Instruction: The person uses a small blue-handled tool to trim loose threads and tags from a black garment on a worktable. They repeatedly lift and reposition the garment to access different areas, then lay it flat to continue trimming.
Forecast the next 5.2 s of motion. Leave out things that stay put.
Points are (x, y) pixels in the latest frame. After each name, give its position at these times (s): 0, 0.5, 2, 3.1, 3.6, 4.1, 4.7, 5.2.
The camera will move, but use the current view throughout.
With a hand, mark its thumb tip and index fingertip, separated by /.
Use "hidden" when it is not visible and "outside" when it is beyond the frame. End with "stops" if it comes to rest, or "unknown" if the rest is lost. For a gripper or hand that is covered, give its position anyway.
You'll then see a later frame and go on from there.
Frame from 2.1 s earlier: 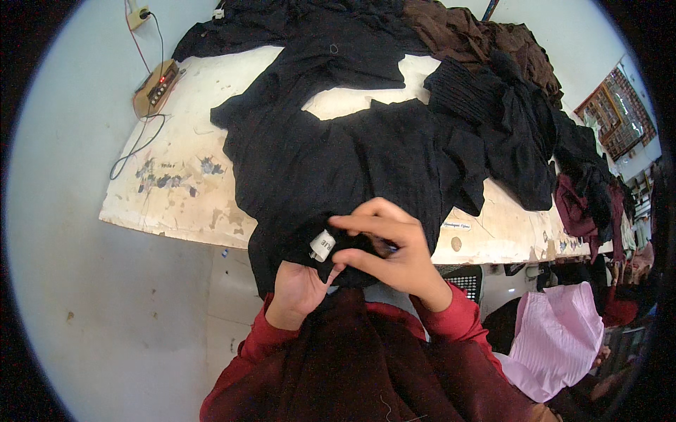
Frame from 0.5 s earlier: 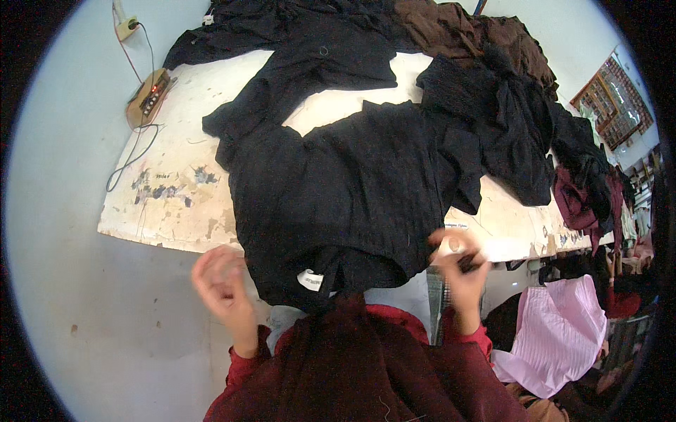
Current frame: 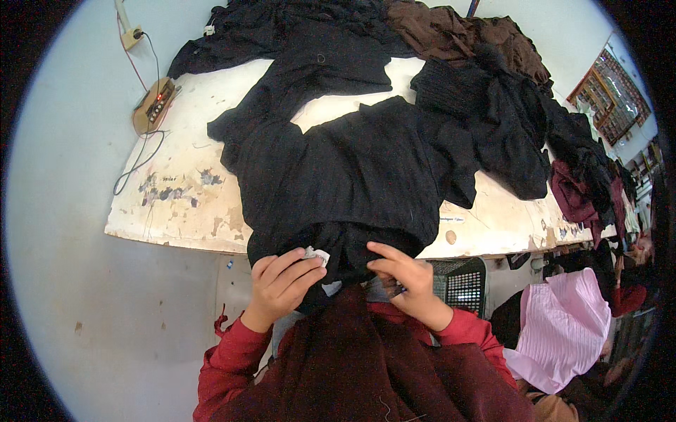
black garment with white label: (340, 195) (342, 189) (328, 187) (330, 185) (334, 182) (335, 169) stops
blue-handled thread snips: (395, 287) (410, 281) (401, 220) (418, 280) (421, 236) (476, 201) (457, 215) (469, 222)
left hand: (310, 273)/(322, 269) (348, 249)/(349, 243) (341, 262)/(324, 194) (333, 293)/(340, 273) (339, 270)/(348, 255) (382, 218)/(383, 210) (381, 215)/(379, 208) (376, 214)/(374, 208)
right hand: (381, 270)/(373, 265) (385, 267)/(375, 256) (378, 216)/(382, 217) (410, 273)/(400, 250) (399, 230)/(400, 218) (451, 196)/(447, 202) (436, 224)/(430, 196) (430, 229)/(432, 219)

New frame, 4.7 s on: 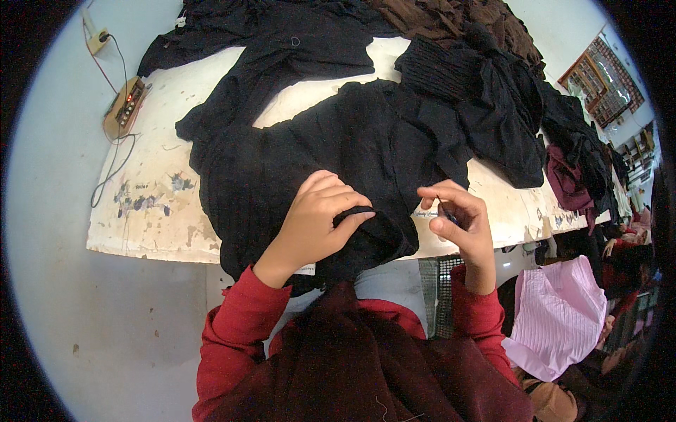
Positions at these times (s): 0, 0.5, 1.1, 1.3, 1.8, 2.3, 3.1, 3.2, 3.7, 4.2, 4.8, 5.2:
black garment with white label: (312, 164) (314, 165) (317, 179) (318, 176) (319, 175) (312, 178) (311, 180) (311, 180) (312, 178) (312, 177) (321, 175) (323, 174)
blue-handled thread snips: (450, 215) (464, 222) (419, 246) (426, 234) (413, 213) (407, 236) (402, 236) (415, 226) (365, 272) (377, 275) (383, 284) (399, 271)
left hand: (365, 216)/(362, 207) (359, 214)/(357, 207) (354, 244)/(348, 233) (353, 244)/(348, 234) (355, 243)/(354, 236) (348, 239)/(354, 234) (352, 244)/(361, 239) (353, 244)/(360, 239) (318, 277)/(319, 248) (285, 264)/(297, 246) (338, 247)/(342, 237) (349, 258)/(349, 254)
right hand: (426, 226)/(419, 194) (419, 231)/(422, 219) (373, 254)/(375, 230) (381, 238)/(380, 219) (378, 230)/(374, 229) (384, 252)/(386, 225) (385, 244)/(388, 222) (391, 238)/(396, 216) (369, 272)/(338, 257) (370, 274)/(331, 267) (375, 280)/(351, 272) (365, 265)/(359, 251)

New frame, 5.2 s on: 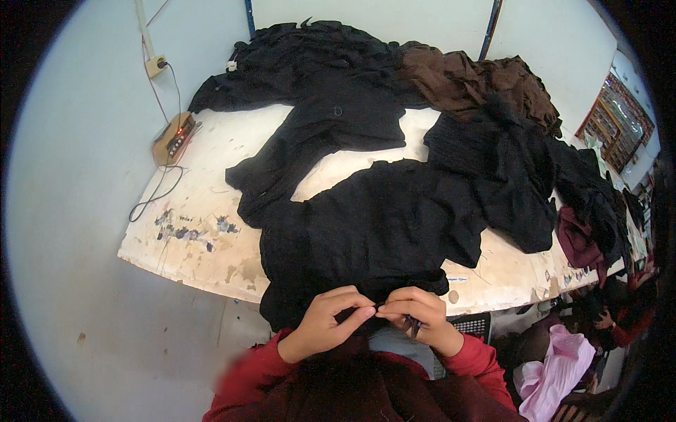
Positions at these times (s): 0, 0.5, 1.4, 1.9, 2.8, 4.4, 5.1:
black garment with white label: (357, 241) (354, 241) (361, 240) (357, 259) (470, 392) hidden hidden
black pleated blouse: (470, 164) (470, 164) (470, 164) (470, 164) (470, 164) (425, 260) (375, 192)
blue-handled thread snips: (412, 324) (400, 325) (400, 310) (486, 264) hidden (214, 352) (503, 155)
left hand: (371, 310)/(371, 307) (372, 309)/(369, 307) (375, 313)/(369, 307) (298, 319)/(284, 272) (371, 291)/(385, 265) (385, 181)/(385, 156) (273, 187)/(264, 166)
right hand: (384, 317)/(380, 306) (385, 313)/(373, 299) (381, 311)/(375, 303) (446, 261)/(455, 239) (480, 398)/(486, 383) (218, 385)/(181, 360) (487, 158)/(497, 147)

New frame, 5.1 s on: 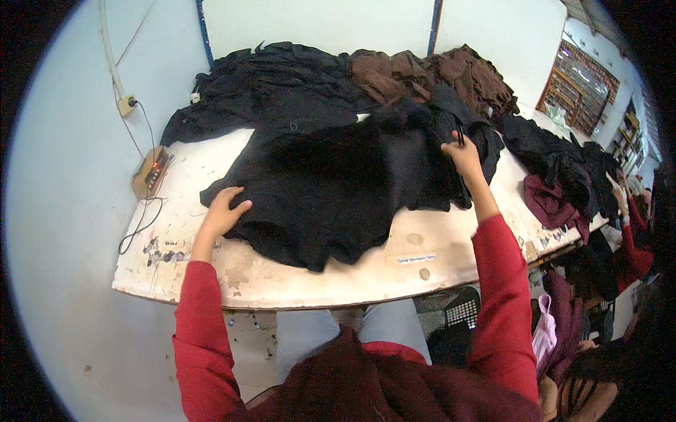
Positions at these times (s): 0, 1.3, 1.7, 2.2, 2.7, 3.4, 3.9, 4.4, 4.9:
black pleated blouse: (338, 190) (358, 216) (348, 222) (372, 226) (376, 220) (363, 220) (362, 222) (356, 225) (337, 230)
blue-handled thread snips: (458, 138) hidden hidden (361, 316) (392, 258) (410, 239) (406, 248) (402, 242) (393, 259)
left hand: (249, 201)/(239, 183) (286, 165)/(289, 168) (251, 240)/(242, 219) (269, 282)/(265, 272) (328, 291)/(326, 278) (315, 265)/(307, 242) (328, 265)/(321, 256) (319, 260)/(309, 243) (216, 222)/(218, 222)
right hand: (442, 144)/(452, 132) (414, 217)/(418, 191) (445, 216)/(453, 195) (334, 332)/(327, 287) (367, 248)/(366, 248) (391, 232)/(387, 241) (380, 256)/(384, 254) (376, 244)/(375, 245) (367, 266)/(370, 268)

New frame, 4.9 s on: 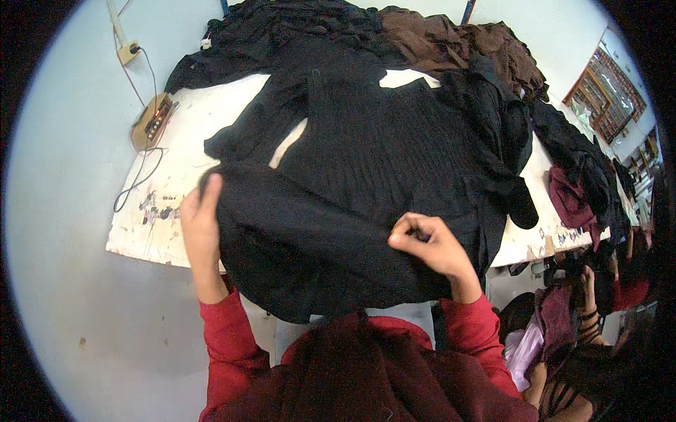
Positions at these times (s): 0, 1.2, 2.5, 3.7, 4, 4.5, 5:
black pleated blouse: (364, 195) (392, 213) (369, 198) (353, 192) (360, 182) (358, 174) (360, 174)
blue-handled thread snips: (418, 233) (451, 182) (371, 179) (442, 175) (449, 164) (404, 123) (410, 102)
left hand: (219, 179)/(221, 179) (411, 165)/(403, 156) (300, 125)/(301, 130) (305, 133)/(321, 136) (344, 162)/(322, 147) (342, 161)/(338, 144) (353, 176)/(360, 158)
right hand: (390, 239)/(391, 240) (414, 195)/(418, 156) (363, 182)/(358, 160) (405, 176)/(404, 174) (409, 162)/(409, 161) (363, 114)/(361, 112) (373, 94)/(372, 97)

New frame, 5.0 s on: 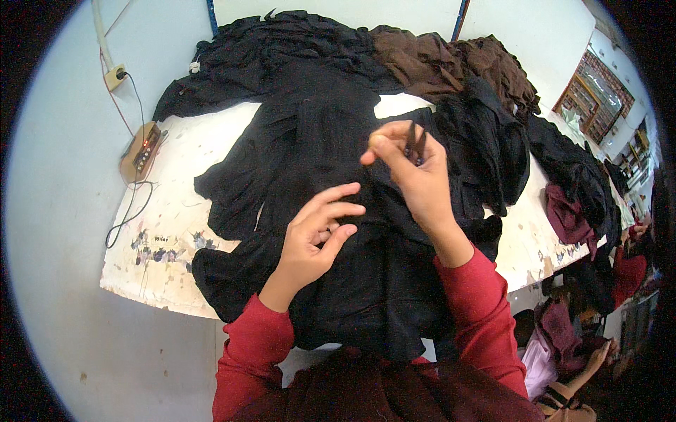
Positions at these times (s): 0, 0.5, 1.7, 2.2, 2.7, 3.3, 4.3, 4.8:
black pleated blouse: (361, 227) (359, 230) (357, 226) (359, 225) (359, 228) (377, 233) (383, 240) (392, 237)
blue-handled thread snips: (414, 147) (391, 203) (376, 185) (376, 193) (377, 208) (497, 226) (514, 248) (514, 255)
left hand: (352, 226)/(359, 206) (330, 221)/(320, 176) (326, 221)/(321, 179) (329, 224)/(325, 183) (321, 217)/(316, 184) (322, 242)/(303, 203) (439, 211)/(432, 203) (392, 212)/(391, 210)
right hand: (373, 140)/(372, 142) (364, 212)/(364, 178) (359, 196)/(362, 167) (356, 199)/(363, 186) (366, 207)/(371, 194) (480, 221)/(482, 209) (498, 238)/(496, 238) (499, 245)/(498, 244)

